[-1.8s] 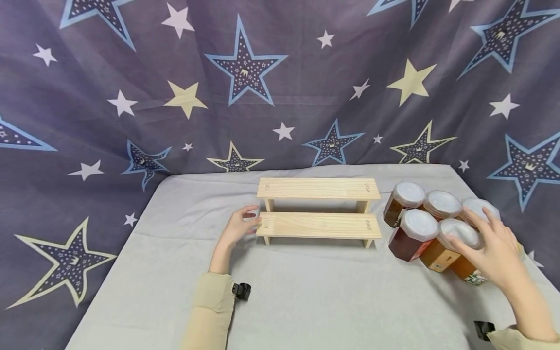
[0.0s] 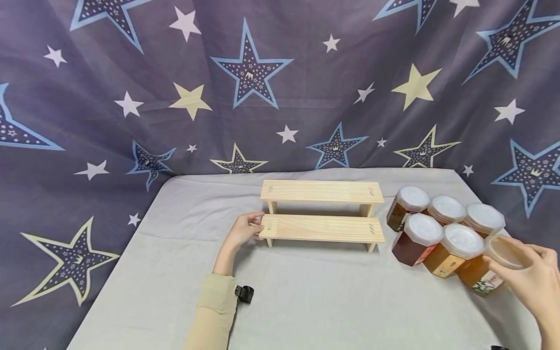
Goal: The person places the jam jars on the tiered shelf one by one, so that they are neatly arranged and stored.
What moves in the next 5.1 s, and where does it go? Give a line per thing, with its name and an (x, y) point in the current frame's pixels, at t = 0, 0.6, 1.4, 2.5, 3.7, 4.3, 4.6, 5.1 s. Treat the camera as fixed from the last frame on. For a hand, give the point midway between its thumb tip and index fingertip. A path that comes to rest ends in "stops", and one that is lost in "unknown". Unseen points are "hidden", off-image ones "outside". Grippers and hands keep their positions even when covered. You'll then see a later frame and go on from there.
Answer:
amber jam jar with yellowish lid and white floral label: (492, 265) (512, 252) (518, 232) (432, 194) (356, 180) (320, 174) (306, 174) (294, 173)
right hand: (488, 249) (507, 233) (511, 210) (426, 179) (347, 163) (308, 160) (292, 160) (279, 159)

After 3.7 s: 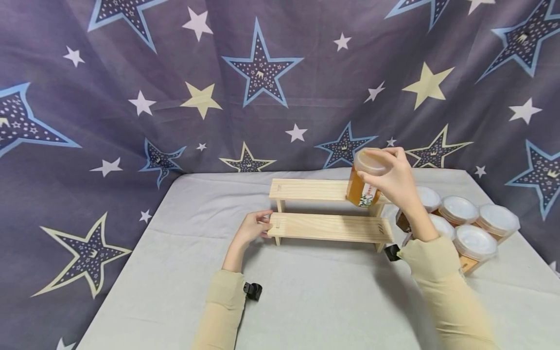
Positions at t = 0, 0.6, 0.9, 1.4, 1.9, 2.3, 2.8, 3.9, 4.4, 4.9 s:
amber jam jar with yellowish lid and white floral label: (367, 179) (330, 173) (316, 173) (304, 172) (297, 171) stops
right hand: (357, 162) (318, 158) (302, 158) (289, 157) (282, 156) (283, 157) (293, 160) (321, 177) (345, 181) (368, 189)

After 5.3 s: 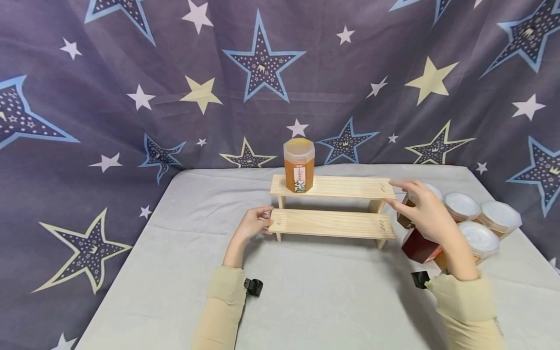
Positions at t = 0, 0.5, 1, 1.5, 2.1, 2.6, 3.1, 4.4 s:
amber jam jar with white lid and yellow label: (470, 248) (470, 248) (470, 248) (470, 248) (470, 248) (470, 248) (464, 248) (488, 229)
right hand: (381, 191) (398, 202) (416, 212) (438, 220) (454, 229) (455, 231) (457, 233) (480, 207)

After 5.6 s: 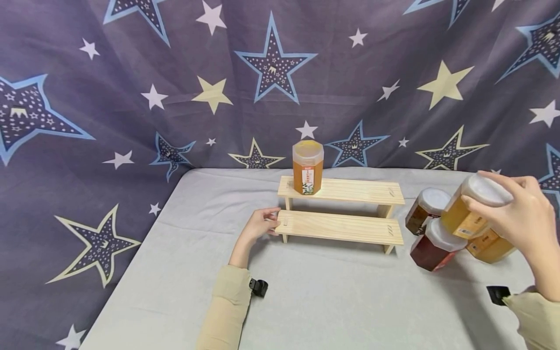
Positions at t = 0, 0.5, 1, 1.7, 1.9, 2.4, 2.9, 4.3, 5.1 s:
amber jam jar with white lid and yellow label: (474, 207) (443, 194) (407, 186) (373, 177) (366, 174) (347, 171) stops
right hand: (468, 188) (435, 177) (397, 167) (362, 158) (353, 156) (334, 154) (329, 155) (349, 162) (376, 181)

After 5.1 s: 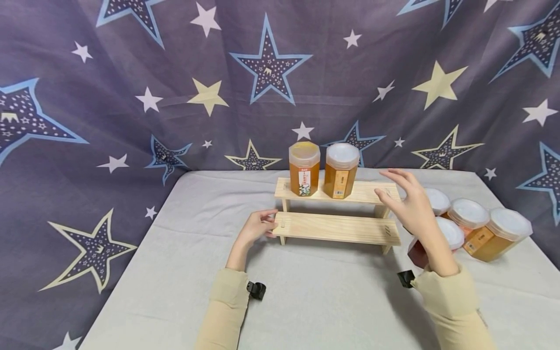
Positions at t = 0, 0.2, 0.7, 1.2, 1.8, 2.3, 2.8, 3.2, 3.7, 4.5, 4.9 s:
dark red jam jar with white lid and red label: (436, 244) (436, 244) (436, 244) (436, 244) (436, 244) (436, 244) (432, 242) (429, 243) (429, 245) (424, 227) (417, 218)
right hand: (372, 182) (380, 188) (394, 203) (408, 214) (424, 223) (427, 228) (425, 227) (423, 228) (423, 227) (421, 208) (415, 199)

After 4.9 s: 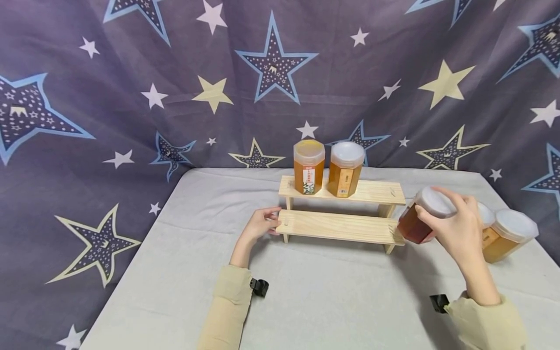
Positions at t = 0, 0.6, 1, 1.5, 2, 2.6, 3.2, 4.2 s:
dark red jam jar with white lid and red label: (426, 216) (415, 204) (409, 193) (393, 180) (387, 175) (381, 173) stops
right hand: (420, 199) (408, 186) (400, 174) (385, 162) (378, 157) (371, 154) (370, 156) (398, 178)

